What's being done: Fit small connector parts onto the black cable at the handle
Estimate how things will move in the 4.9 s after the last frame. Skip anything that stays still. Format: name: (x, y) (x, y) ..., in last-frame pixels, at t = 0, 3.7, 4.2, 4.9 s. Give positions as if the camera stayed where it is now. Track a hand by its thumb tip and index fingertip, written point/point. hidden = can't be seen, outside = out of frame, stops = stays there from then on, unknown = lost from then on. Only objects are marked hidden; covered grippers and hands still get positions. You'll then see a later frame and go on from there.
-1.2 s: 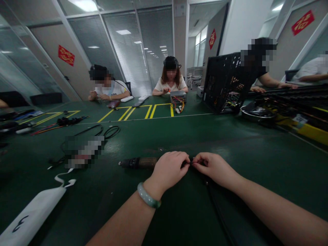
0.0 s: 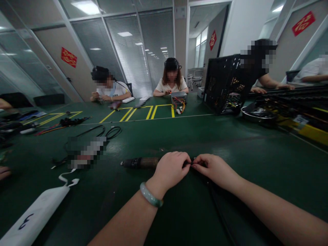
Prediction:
black corded electric screwdriver: (158, 163) (266, 145) (159, 158) (161, 159)
left hand: (189, 165)/(190, 163) (192, 169)/(197, 159) (186, 154)/(187, 146) (189, 162)/(191, 153)
right hand: (194, 165)/(193, 166) (275, 156)/(286, 153) (182, 161)/(176, 151) (200, 171)/(201, 170)

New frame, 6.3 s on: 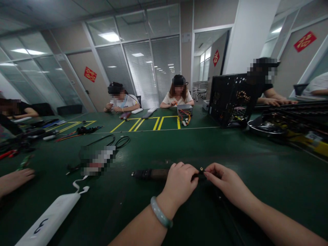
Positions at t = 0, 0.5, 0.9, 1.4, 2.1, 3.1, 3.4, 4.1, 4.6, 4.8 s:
small brass connector part: (201, 169) (209, 162) (203, 174) (203, 174) (202, 177) stops
right hand: (206, 173)/(205, 174) (213, 166)/(211, 167) (208, 176)/(208, 178) (208, 178)/(208, 179) (206, 178)/(205, 179) (204, 177)/(202, 178) (205, 178)/(204, 180) stops

